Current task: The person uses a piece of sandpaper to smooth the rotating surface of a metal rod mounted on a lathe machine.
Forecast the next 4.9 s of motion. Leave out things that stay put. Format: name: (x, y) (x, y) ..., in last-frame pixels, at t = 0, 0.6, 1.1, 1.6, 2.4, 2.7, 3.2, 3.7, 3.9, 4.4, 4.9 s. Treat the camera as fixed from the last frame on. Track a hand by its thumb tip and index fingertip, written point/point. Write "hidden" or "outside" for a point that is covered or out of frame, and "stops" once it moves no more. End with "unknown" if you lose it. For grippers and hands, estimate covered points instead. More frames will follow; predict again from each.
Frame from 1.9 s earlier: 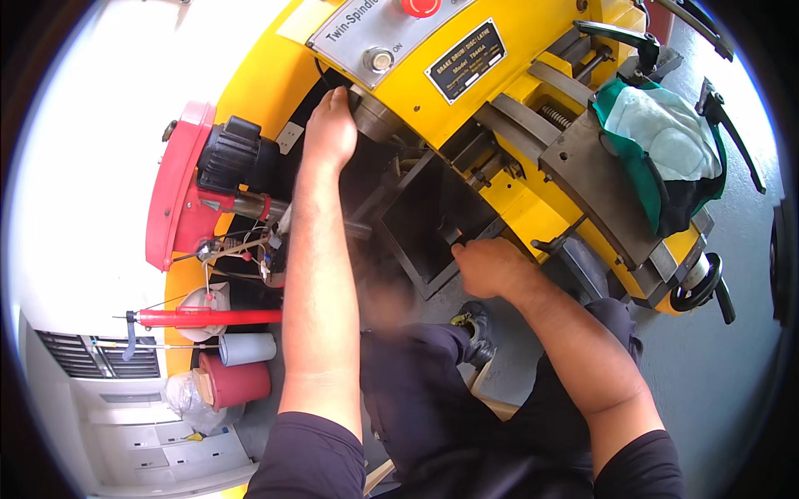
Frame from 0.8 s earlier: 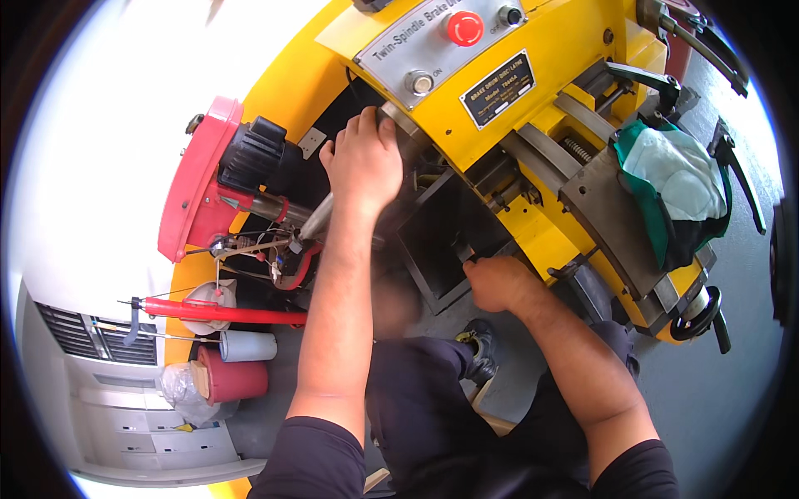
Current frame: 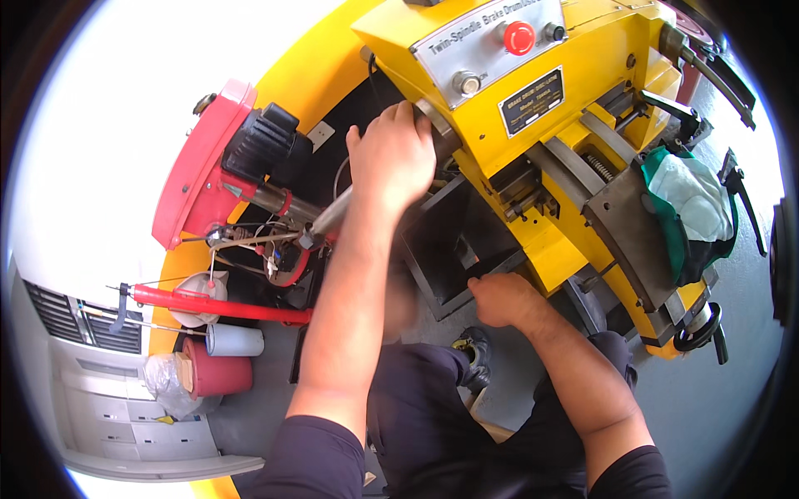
left hand: (419, 111)/(413, 113) (422, 127)/(402, 106) (411, 120)/(392, 104) (411, 116)/(395, 107) (405, 121)/(392, 104) (393, 112)/(380, 103) (402, 122)/(380, 108) (387, 101)/(396, 109) (386, 102)/(399, 110) (402, 110)/(402, 112) (402, 109)/(401, 109)
right hand: (486, 303)/(481, 287) (490, 302)/(485, 291) (489, 298)/(485, 287) (470, 287)/(468, 263) (473, 221)/(469, 176) (480, 223)/(477, 178) (478, 225)/(472, 181) (473, 230)/(468, 188) (483, 226)/(477, 184) (486, 229)/(475, 190) (477, 235)/(464, 199)

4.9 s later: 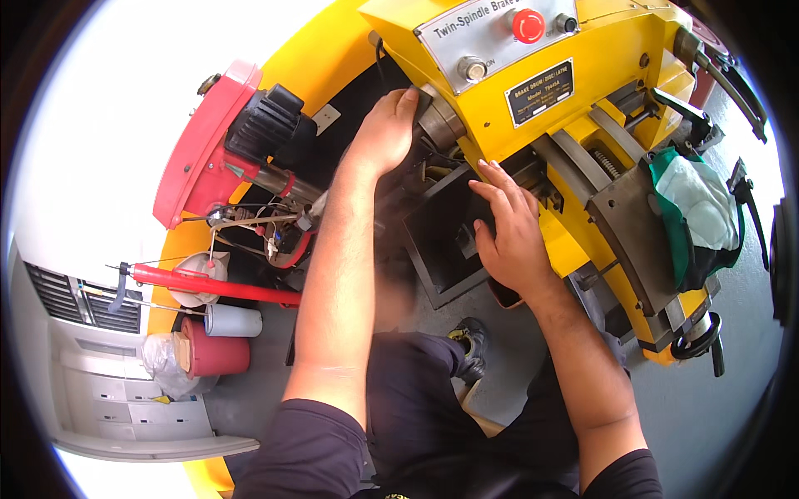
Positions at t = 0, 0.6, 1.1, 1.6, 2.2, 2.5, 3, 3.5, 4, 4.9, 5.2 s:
dark piece of sandpaper: (421, 102) (409, 102) (412, 96) (416, 90) (424, 93) (416, 92) (439, 125) (466, 167) (494, 218) (442, 107) (443, 104)
left hand: (418, 94)/(416, 95) (412, 108)/(396, 92) (446, 120)/(420, 93) (410, 86)/(412, 103) (424, 98)/(408, 90) (425, 99)/(410, 91) (450, 113)/(423, 88) (383, 69)/(400, 80) (467, 188)/(495, 180) (472, 182)/(492, 200) (465, 169)/(461, 147)
right hand: (486, 224)/(475, 187) (505, 223)/(499, 183) (505, 227)/(497, 190) (489, 228)/(481, 188) (494, 221)/(490, 180) (504, 224)/(499, 183) (520, 239)/(519, 198) (522, 328)/(521, 286) (481, 222)/(502, 176) (422, 101)/(443, 98) (424, 99)/(444, 93)

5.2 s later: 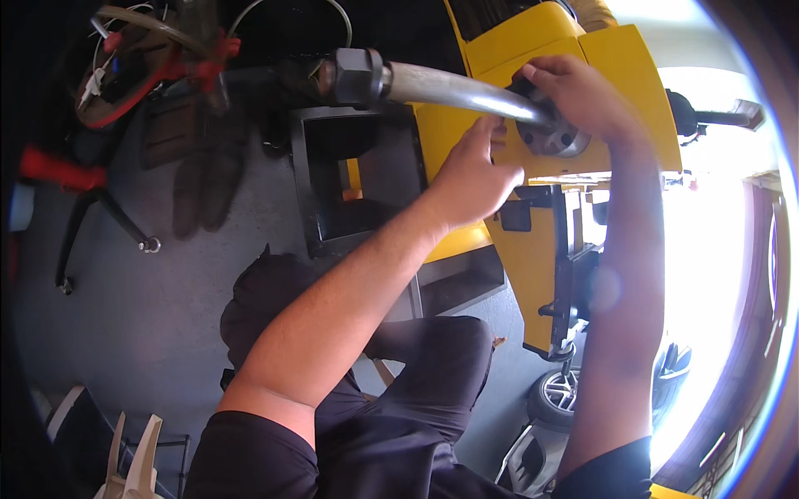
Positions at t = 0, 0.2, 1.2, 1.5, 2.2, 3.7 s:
dark piece of sandpaper: (524, 85) (529, 94) (534, 80) (530, 70) (530, 73) (537, 123)
left hand: (520, 169)/(508, 133) (528, 148)/(534, 115) (514, 122)/(517, 100) (512, 103)/(518, 99) (505, 101)/(511, 101) (514, 115)/(529, 107)
right hand: (529, 70)/(527, 75) (543, 75)/(534, 77) (535, 60)/(525, 71) (535, 61)/(530, 53) (547, 76)/(546, 66) (549, 79)/(549, 79)

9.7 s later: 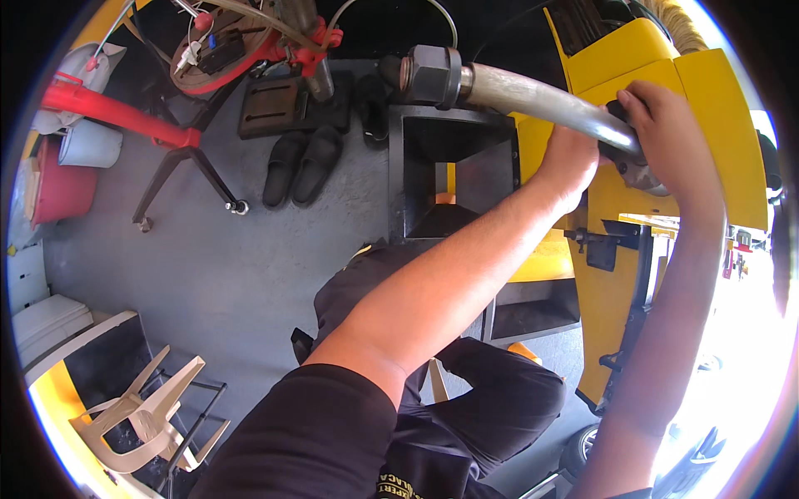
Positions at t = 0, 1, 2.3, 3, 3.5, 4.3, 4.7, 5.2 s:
dark piece of sandpaper: (617, 111) (638, 117) (623, 117) (615, 118) (652, 131) (617, 123) (624, 120) (615, 119)
left hand: (600, 101)/(614, 117) (615, 106)/(626, 119) (608, 114)/(621, 124) (609, 122)/(623, 134) (624, 118)/(642, 118) (604, 126)/(615, 140) (606, 117)/(617, 116) (598, 119)/(597, 108)
right hand: (625, 96)/(626, 98) (648, 97)/(646, 96) (624, 99)/(628, 102) (624, 100)/(626, 106) (659, 123)/(655, 111) (633, 116)/(632, 110) (633, 106)/(633, 106) (622, 112)/(623, 119)

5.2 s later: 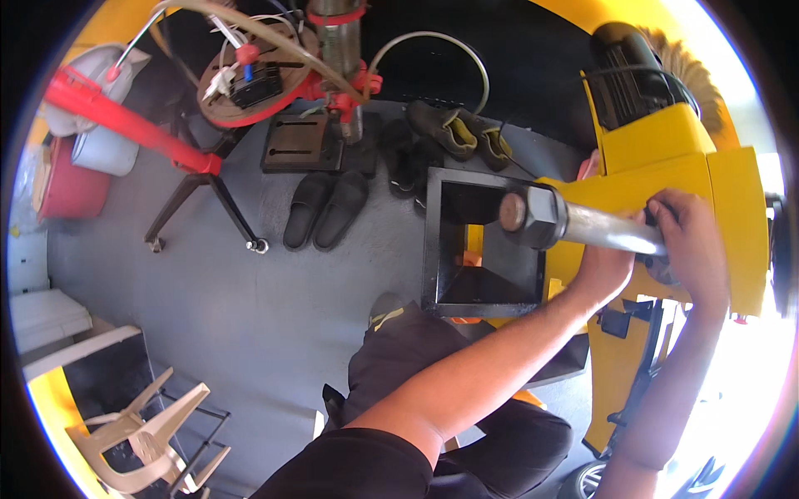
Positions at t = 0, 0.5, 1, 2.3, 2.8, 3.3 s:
dark piece of sandpaper: (654, 216) (671, 218) (673, 218) (676, 221) (654, 210) (663, 213)
left hand: (640, 216)/(640, 202) (654, 209)/(658, 227) (650, 194)/(669, 217) (625, 178)/(670, 217) (624, 172)/(667, 209) (633, 184)/(665, 215)
right hand: (662, 211)/(661, 214) (679, 209)/(677, 208) (671, 220)/(676, 208) (690, 211)/(687, 203) (677, 210)/(678, 196) (674, 204)/(672, 199)

